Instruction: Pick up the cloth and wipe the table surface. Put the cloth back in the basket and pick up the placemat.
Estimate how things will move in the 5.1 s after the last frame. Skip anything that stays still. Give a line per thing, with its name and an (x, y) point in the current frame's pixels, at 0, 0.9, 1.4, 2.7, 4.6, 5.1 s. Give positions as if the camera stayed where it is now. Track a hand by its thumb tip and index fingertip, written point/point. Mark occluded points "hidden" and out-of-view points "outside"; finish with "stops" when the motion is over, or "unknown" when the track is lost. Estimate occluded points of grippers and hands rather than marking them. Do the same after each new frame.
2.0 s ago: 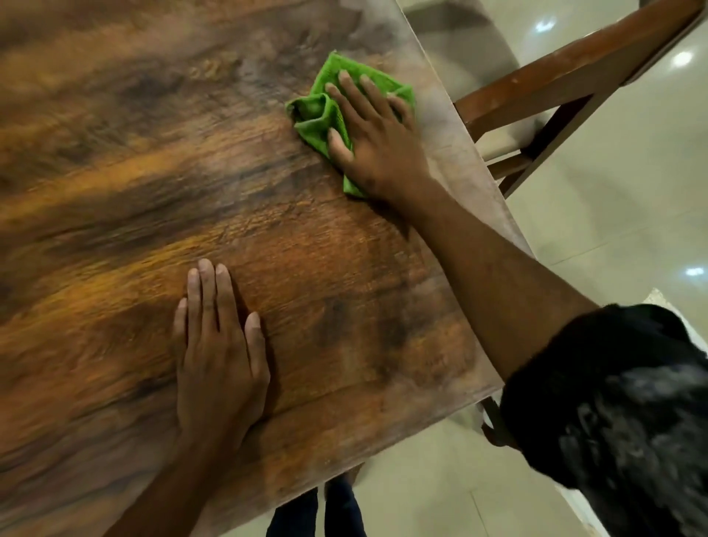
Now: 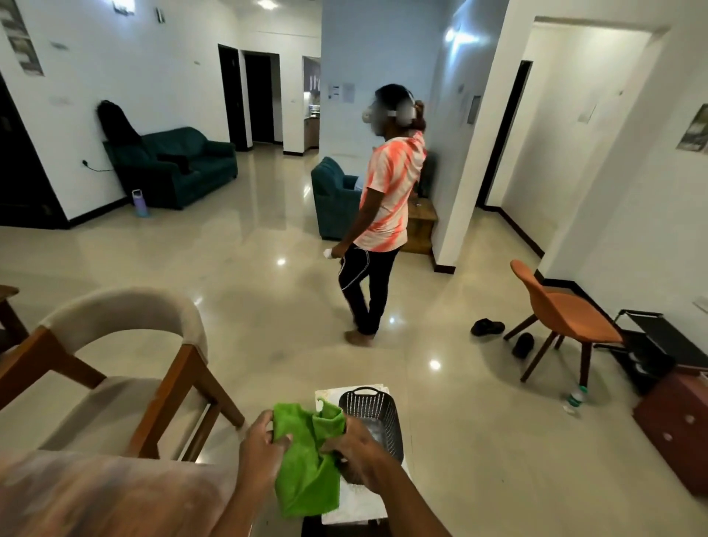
green cloth: (308, 456) (368, 449) (369, 412) (365, 432) hidden (362, 420)
left hand: (293, 438)/(291, 421) (350, 464)/(343, 455) (357, 423)/(353, 405) (342, 447)/(344, 443) unknown
right hand: (325, 455)/(317, 429) (380, 447)/(376, 441) (375, 424)/(377, 420) (402, 448)/(400, 442) unknown

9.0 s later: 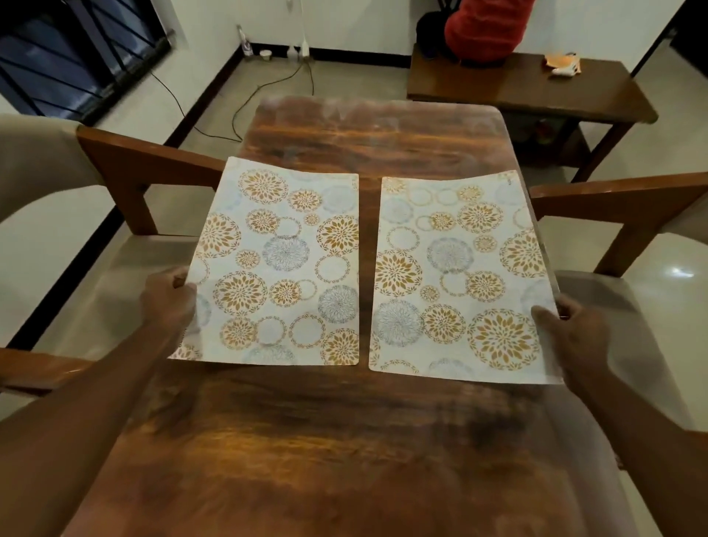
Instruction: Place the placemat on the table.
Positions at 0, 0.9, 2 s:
white placemat with gold floral circles: (456, 277) (456, 276) (460, 256)
white placemat with gold floral circles: (279, 264) (286, 261) (291, 246)
left hand: (190, 287)/(197, 270) (323, 287)/(306, 252) (326, 278)/(308, 242)
right hand: (535, 307)/(540, 300) (429, 300)/(442, 271) (439, 283)/(451, 255)

